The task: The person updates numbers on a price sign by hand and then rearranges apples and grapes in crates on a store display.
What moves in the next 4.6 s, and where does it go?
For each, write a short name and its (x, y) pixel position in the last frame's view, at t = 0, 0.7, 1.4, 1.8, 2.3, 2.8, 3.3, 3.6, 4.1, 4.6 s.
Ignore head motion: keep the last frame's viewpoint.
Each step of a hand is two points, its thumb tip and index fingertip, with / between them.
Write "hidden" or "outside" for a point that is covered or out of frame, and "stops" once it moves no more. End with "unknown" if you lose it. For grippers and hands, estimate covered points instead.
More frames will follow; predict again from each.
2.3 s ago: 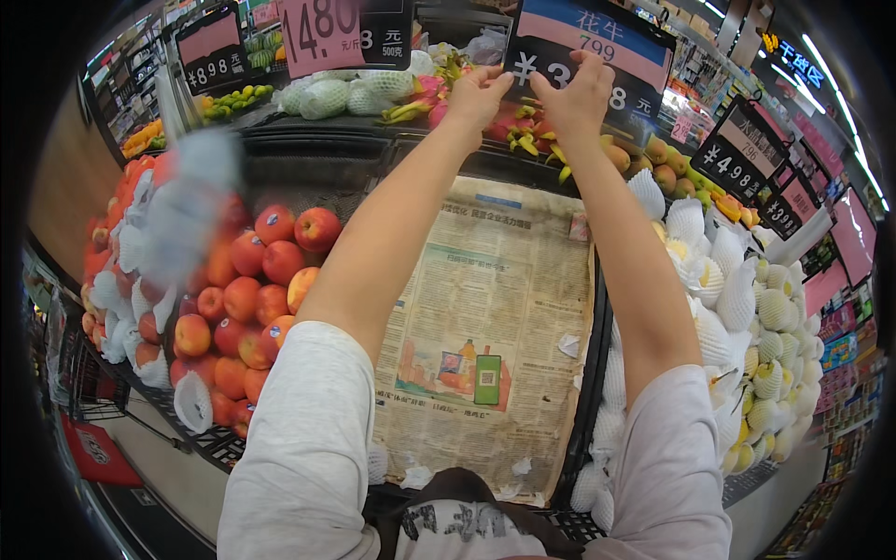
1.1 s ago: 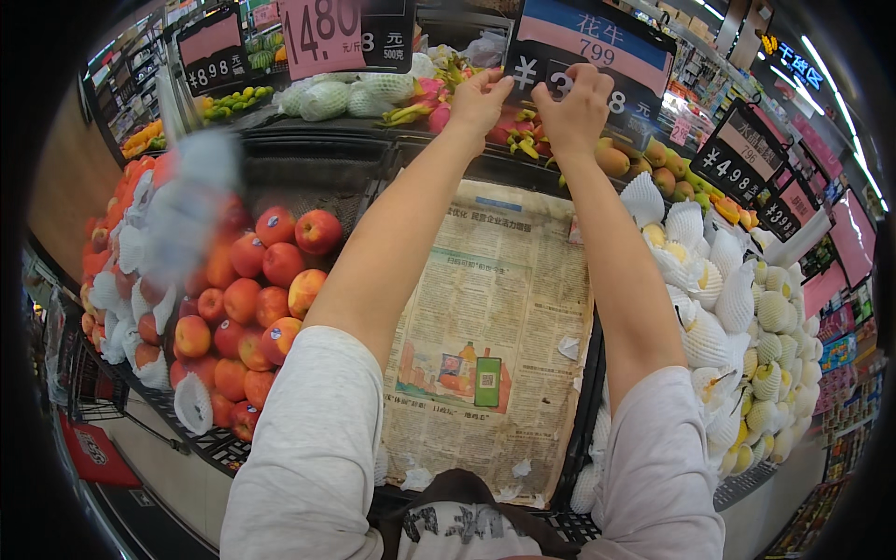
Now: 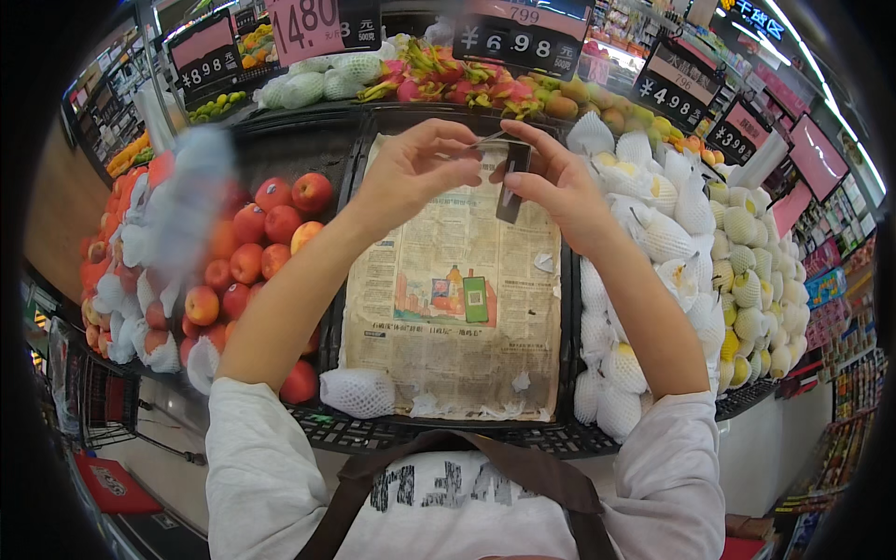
black folding number strip: (510, 175) (433, 196) (368, 231) (368, 232) (388, 245) (409, 234) (416, 202) (415, 199) (395, 224) (396, 219)
left hand: (468, 165)/(473, 140) (350, 201)/(354, 176) (347, 229)/(348, 193) (340, 191)/(350, 184) (347, 183)/(353, 179) (362, 190)/(352, 154) (327, 165)/(331, 139) (341, 179)/(346, 170) (366, 186)/(367, 172) (373, 192)/(391, 189)
right hand: (510, 178)/(502, 135) (451, 221)/(451, 172) (390, 262)/(400, 201) (395, 272)/(400, 220) (424, 249)/(400, 241) (413, 294)/(390, 252) (466, 234)/(465, 213) (483, 226)/(493, 194) (429, 302)/(421, 300) (421, 283)/(421, 278)

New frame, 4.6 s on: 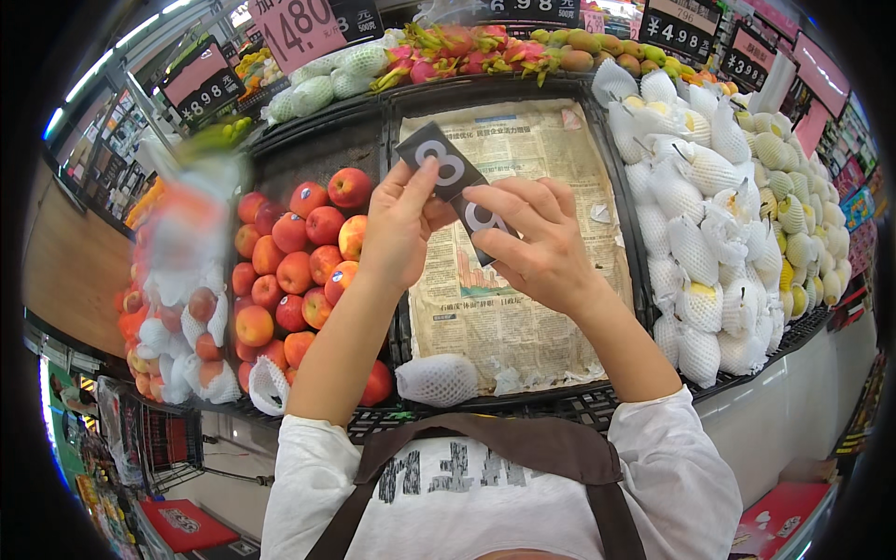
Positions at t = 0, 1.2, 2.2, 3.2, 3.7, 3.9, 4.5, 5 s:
black folding number strip: (456, 186) (455, 187) (455, 210) (546, 191) (526, 193) (507, 200) (515, 184) (520, 173)
left hand: (427, 163)/(444, 157) (434, 172)/(446, 163) (428, 186)/(404, 136) (521, 282)/(475, 178) (487, 244)/(444, 223) (428, 207)/(393, 189) (416, 172)/(385, 159) (431, 64)/(374, 26)
right hand: (494, 248)/(496, 242) (497, 233)/(510, 201) (530, 209)/(505, 198) (572, 181)/(590, 145) (619, 164)/(630, 146) (593, 184)/(603, 169) (607, 212)/(623, 204) (578, 301)/(552, 253)

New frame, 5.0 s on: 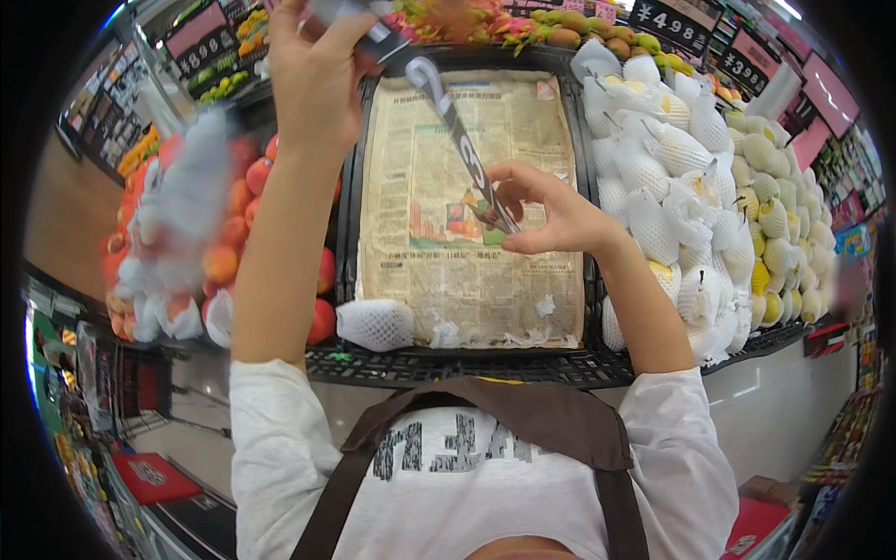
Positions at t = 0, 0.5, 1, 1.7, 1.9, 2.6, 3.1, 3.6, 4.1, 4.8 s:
black folding number strip: (445, 112) (503, 184) (462, 103) (431, 123) (416, 131) (464, 140) (492, 142) (491, 127) (501, 124) (482, 143)
left hand: (369, 17)/outside outside (381, 92)/(351, 25) (390, 101)/(403, 88) (399, 111)/(395, 91) (445, 113)/(458, 93) (484, 142)/(487, 112) (480, 140)/(488, 125) (488, 149)/(495, 140) (450, 115)/(472, 129)
right hand: (506, 247)/(485, 199) (515, 275)/(489, 235) (525, 213)/(518, 172) (454, 170)/(472, 146) (442, 174)/(459, 146) (477, 134)/(476, 144) (500, 123)/(493, 130) (528, 111)/(509, 115) (517, 134)/(521, 110) (512, 147)/(512, 133)

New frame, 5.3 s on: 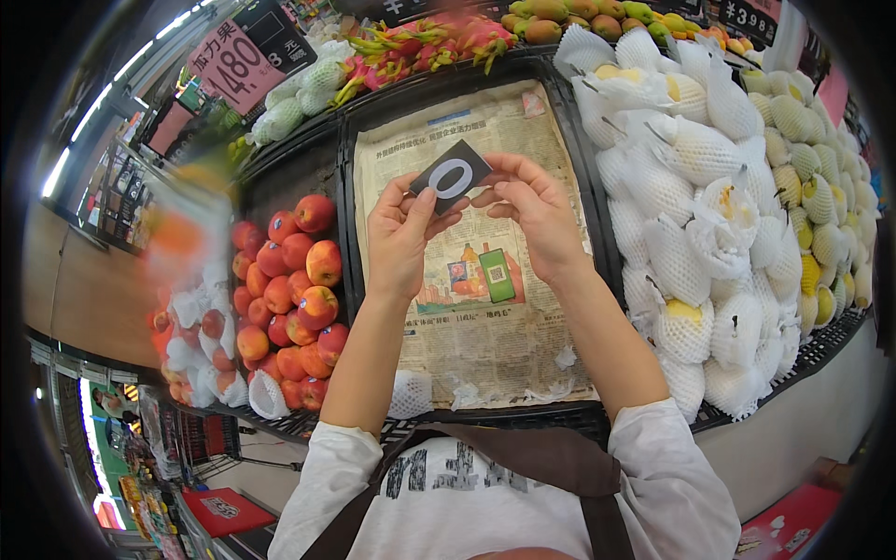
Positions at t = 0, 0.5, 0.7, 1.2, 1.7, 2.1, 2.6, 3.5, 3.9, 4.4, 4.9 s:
black folding number strip: (451, 178) (462, 227) (466, 233) (476, 182) (465, 24) outside outside outside outside stops
black folding number strip with yuan symbol: (391, 2) (391, 2) (391, 2) (391, 2) (391, 2) (391, 2) (391, 2) (391, 2) (391, 5) (391, 6) outside
left hand: (429, 189)/(433, 176) (466, 228)/(468, 231) (460, 247)/(464, 258) (478, 221)/(484, 208) (385, 35)/(382, 34) (389, 20)/(394, 20) (381, 24)/(388, 23) (388, 22)/(393, 23) (384, 24)/(394, 20) (379, 26)/(392, 18) (388, 28)/(396, 20)
right hand: (494, 186)/(483, 160) (472, 224)/(473, 220) (475, 218)/(476, 219) (493, 176)/(493, 176) (485, 29)/(482, 27) outside outside outside (392, 24)/outside (398, 28)/(388, 2) outside

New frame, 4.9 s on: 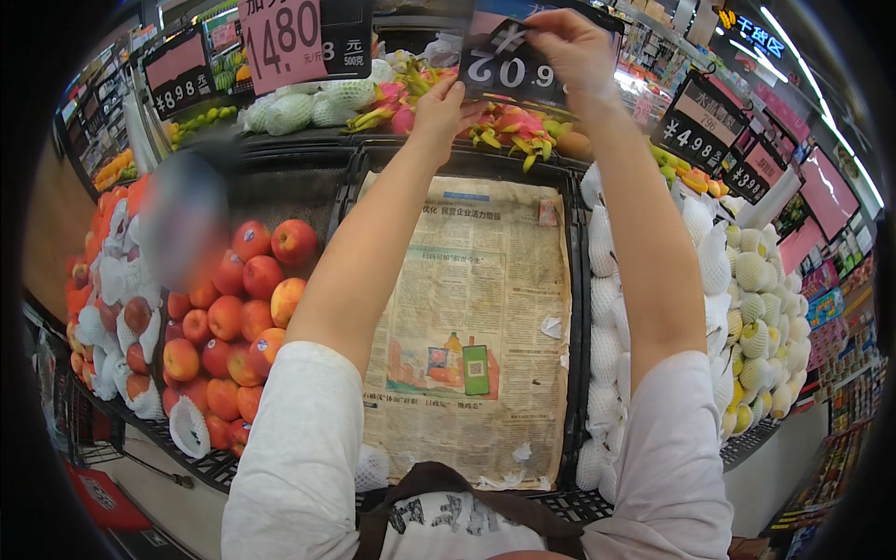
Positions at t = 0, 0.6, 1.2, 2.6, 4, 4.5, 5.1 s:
black folding number strip with yuan symbol: (507, 38) (549, 251) (526, 286) (563, 124) (494, 71) (491, 69) (488, 64)
left hand: (465, 84)/(471, 78) (479, 141)/(527, 160) (474, 232)/(497, 226) (458, 106)/(449, 95) (476, 89)/(484, 83) (479, 90)/(486, 80) (461, 89)/(457, 84)
right hand: (531, 37)/(526, 26) (560, 286)/(563, 284) (546, 331)/(551, 320) (567, 125)/(565, 116) (505, 57)/(513, 61) (507, 55)/(513, 40) (476, 387)/(470, 376)

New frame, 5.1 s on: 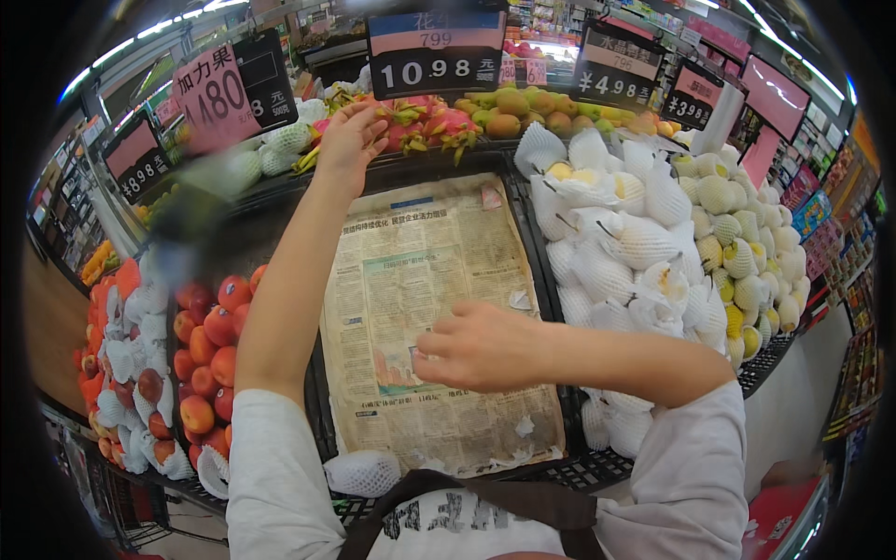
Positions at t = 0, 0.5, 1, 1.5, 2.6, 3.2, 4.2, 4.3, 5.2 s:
apple in white foam net: hidden hidden hidden (117, 356) (117, 356) (117, 356) (253, 496) (260, 501) (492, 413)
right hand: (442, 366)/(434, 357) (522, 506)/(521, 499) outside outside outside/(162, 556) (127, 406)/(107, 378) (179, 546)/(193, 486) (187, 549)/(201, 488) (439, 438)/(476, 406)

